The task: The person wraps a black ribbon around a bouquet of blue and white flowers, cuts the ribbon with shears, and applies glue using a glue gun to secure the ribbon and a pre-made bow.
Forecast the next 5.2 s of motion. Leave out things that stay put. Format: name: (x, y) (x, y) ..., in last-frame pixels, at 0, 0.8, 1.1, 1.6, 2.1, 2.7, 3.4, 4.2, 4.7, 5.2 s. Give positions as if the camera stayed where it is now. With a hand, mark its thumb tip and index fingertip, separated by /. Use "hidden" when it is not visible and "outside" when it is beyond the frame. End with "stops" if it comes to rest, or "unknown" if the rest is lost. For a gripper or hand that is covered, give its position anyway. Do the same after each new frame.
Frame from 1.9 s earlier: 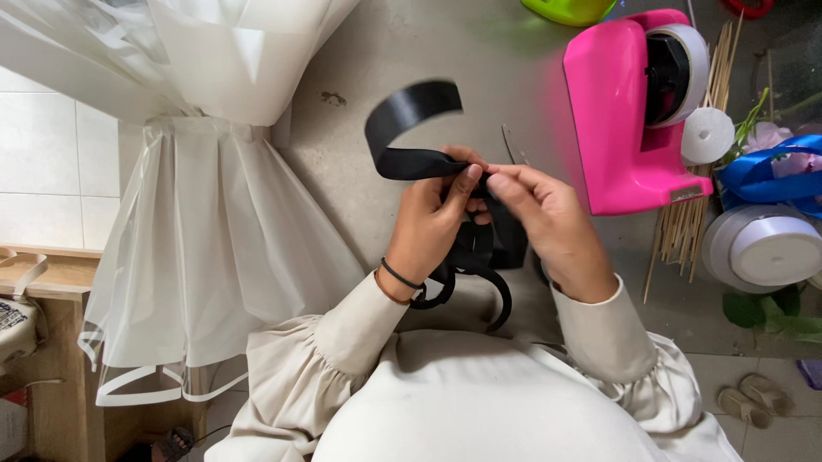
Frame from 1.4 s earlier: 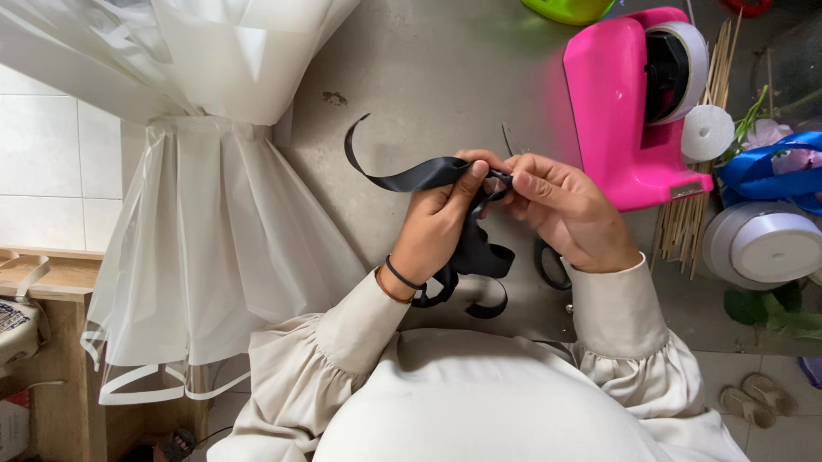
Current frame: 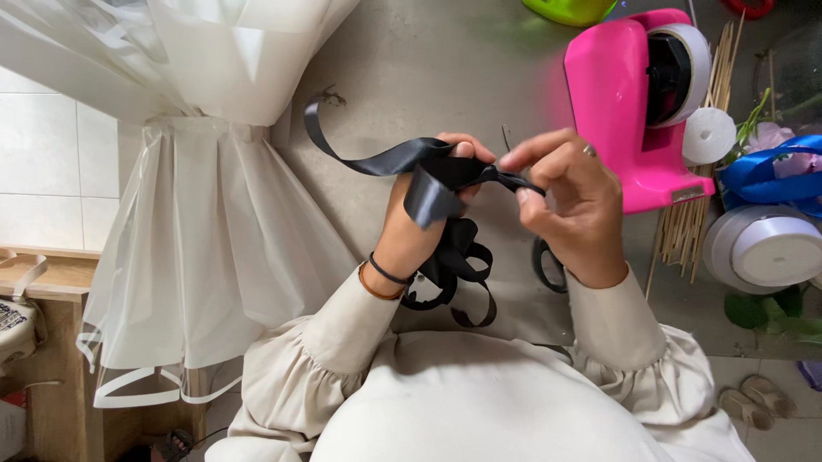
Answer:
black satin ribbon bow: (456, 186) (454, 190) (448, 201) (468, 206) (469, 213) (499, 205) (527, 150) (504, 158) (496, 157) (506, 145)
left hand: (467, 144)/(487, 164) (463, 138)/(483, 148) (429, 145)/(487, 129) (464, 151)/(484, 145) (467, 147)/(481, 146) (472, 179)/(480, 132) (472, 174)/(484, 170) (465, 170)/(465, 177) (482, 178)/(483, 184) (480, 163)/(470, 160)
right hand: (522, 192)/(541, 196) (506, 182)/(504, 142) (492, 166)/(489, 154) (487, 162)/(476, 133) (451, 183)/(460, 179) (469, 195)/(475, 155) (497, 168)/(512, 189) (482, 165)/(486, 206) (487, 149)/(484, 179) (623, 147)/(566, 114)

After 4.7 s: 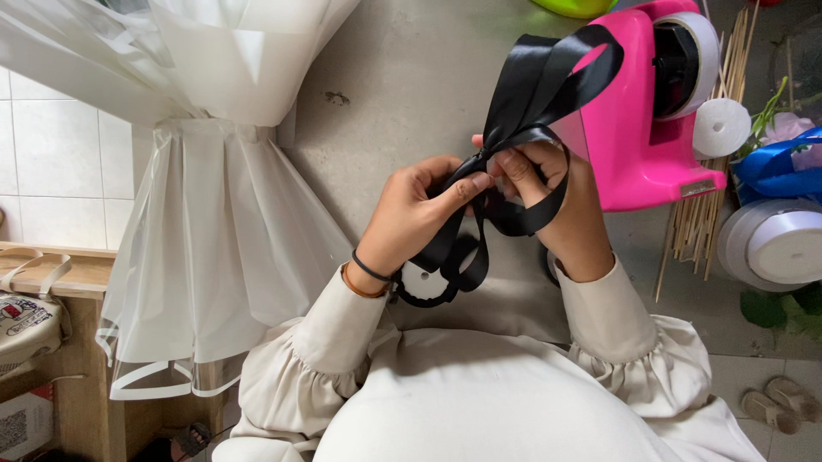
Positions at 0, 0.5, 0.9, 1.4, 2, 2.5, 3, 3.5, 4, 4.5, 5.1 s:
black satin ribbon bow: (495, 154) (503, 143) (497, 190) (490, 160) (495, 158) (487, 145) (491, 108) (421, 82) (525, 118) (448, 113) (509, 160)
left hand: (480, 176)/(482, 182) (477, 161)/(468, 158) (503, 207)/(493, 241) (481, 168)/(469, 116) (490, 179)/(466, 110) (484, 155)/(475, 136) (476, 112)/(470, 113) (405, 66)/(399, 74) (509, 126)/(500, 117) (441, 109)/(428, 119) (495, 185)/(486, 163)
right hand: (485, 146)/(483, 176) (620, 142)/(566, 109) (501, 141)/(483, 144) (502, 173)/(504, 172) (516, 144)/(527, 152) (484, 170)/(491, 161) (501, 197)/(487, 190) (527, 219)/(528, 245) (423, 271)/(413, 165) (520, 229)/(517, 259) (504, 182)/(498, 134)

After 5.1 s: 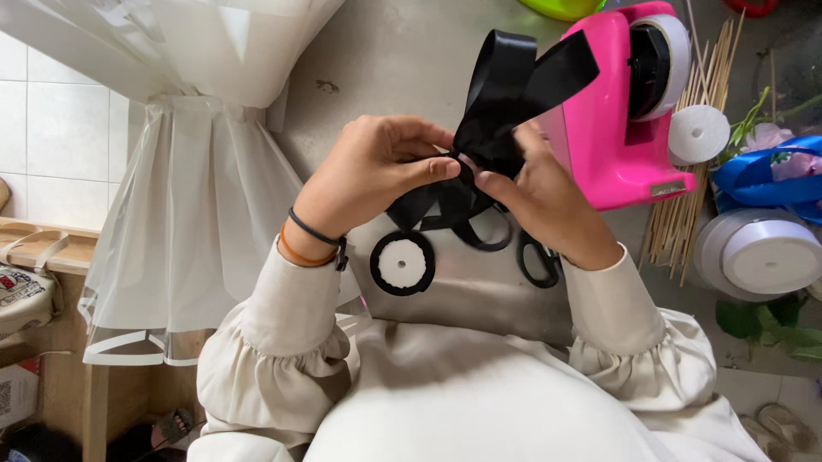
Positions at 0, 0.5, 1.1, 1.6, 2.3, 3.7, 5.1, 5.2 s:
black satin ribbon bow: (478, 148) (515, 166) (506, 148) (446, 133) (436, 121) (369, 136) (447, 151) (437, 150)
left hand: (460, 169)/(456, 150) (505, 191)/(502, 165) (440, 150)/(450, 114) (360, 124)/(372, 141) (343, 125)/(353, 156) (324, 112)/(289, 81) (402, 137)/(428, 145) (405, 149)/(434, 153)
right hand: (471, 168)/(473, 124) (526, 165)/(509, 103) (663, 96)/(652, 6) (565, 91)/(614, 14) (578, 47)/(539, 20) (511, 166)/(492, 152) (456, 175)/(464, 160) (449, 169)/(451, 158)

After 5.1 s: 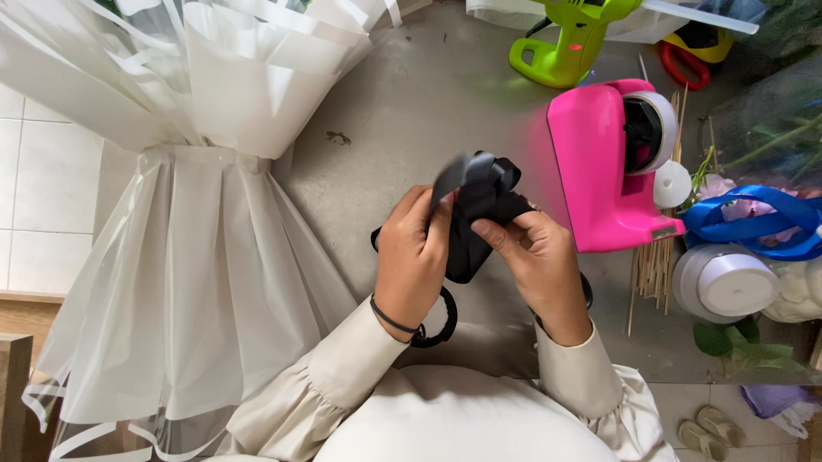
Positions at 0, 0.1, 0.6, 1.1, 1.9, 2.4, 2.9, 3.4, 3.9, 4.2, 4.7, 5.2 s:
black satin ribbon bow: (478, 205) (471, 205) (459, 206) (461, 200) (462, 193) (461, 195) (452, 196) (464, 199) (471, 198) (463, 196) (460, 184) (463, 193)
left hand: (443, 194)/(462, 199) (446, 205)/(468, 207) (445, 194)/(448, 190) (443, 197)/(448, 184) (455, 196)/(457, 184) (452, 212)/(453, 190) (464, 218)/(466, 197) (406, 201)/(442, 200) (477, 210)/(476, 193) (482, 215)/(483, 195) (496, 214)/(482, 184) (481, 213)/(479, 202)
right hand: (483, 227)/(488, 212) (482, 222)/(481, 212) (528, 197)/(534, 213) (512, 217)/(503, 151) (478, 206)/(501, 177) (529, 199)/(530, 193) (503, 195)/(496, 184) (527, 200)/(515, 197) (518, 212)/(500, 207) (514, 206)/(498, 206) (510, 197)/(509, 189) (505, 201)/(506, 189)

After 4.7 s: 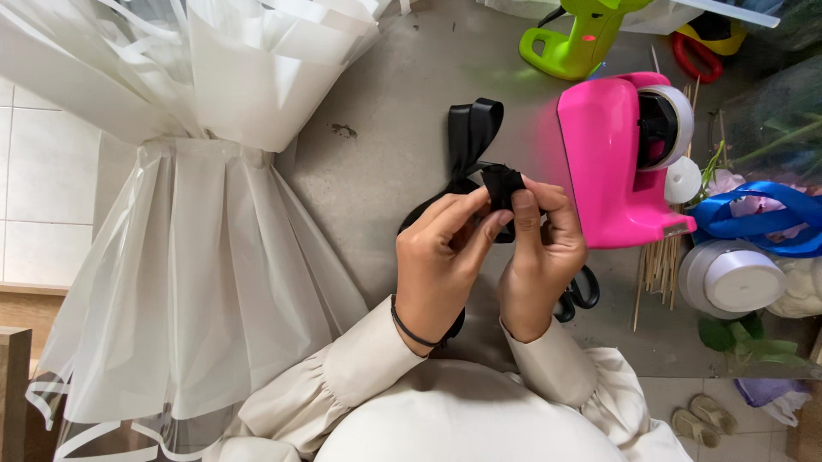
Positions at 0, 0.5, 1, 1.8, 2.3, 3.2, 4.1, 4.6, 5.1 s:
black satin ribbon bow: (473, 180) (476, 189) (473, 188) (454, 193) (455, 200) (445, 207) (453, 221) stops
black-handled scissors: (555, 263) (555, 263) (555, 263) (555, 263) (555, 263) (580, 301) (546, 296) (543, 300) (539, 297)
left hand: (511, 211)/(497, 181) (494, 210)/(492, 198) (489, 211)/(489, 201) (522, 230)/(510, 172) (520, 235)/(511, 223) (508, 228)/(505, 223) (522, 258)/(514, 254) stops
right hand: (523, 193)/(523, 185) (519, 197)/(520, 185) (519, 194)/(513, 178) (521, 223)/(518, 221) (534, 224)/(543, 228) (524, 355)/(557, 310) (535, 339)/(533, 314) (537, 340)/(531, 319) (531, 325)/(528, 308)

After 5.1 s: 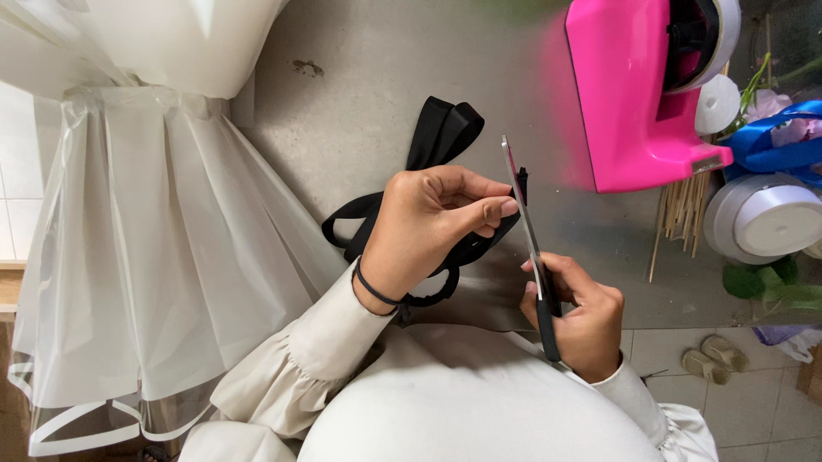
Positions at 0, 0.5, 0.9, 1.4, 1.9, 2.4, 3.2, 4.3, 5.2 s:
black satin ribbon bow: (430, 173) (448, 200) (454, 208) (461, 214) (461, 215) (464, 215) (456, 220) (456, 222) (409, 125)
black-handled scissors: (534, 257) (589, 266) (546, 259) (545, 268) (542, 268) (547, 258) (533, 275) (543, 264) (613, 264)
left hand: (514, 205)/(508, 200) (514, 197)/(503, 136) (514, 207)/(511, 141) (529, 218)/(520, 136) (532, 217)/(517, 136) (531, 218)/(510, 124) (519, 222)/(504, 142) (518, 222)/(481, 102) (420, 159)/(393, 130)
right hand: (532, 283)/(529, 266) (551, 326)/(564, 260) (511, 313)/(547, 267) (510, 312)/(543, 280) (507, 305)/(537, 285) (514, 305)/(545, 272) (500, 350)/(510, 274) (506, 296)/(531, 274) (457, 283)/(434, 303)

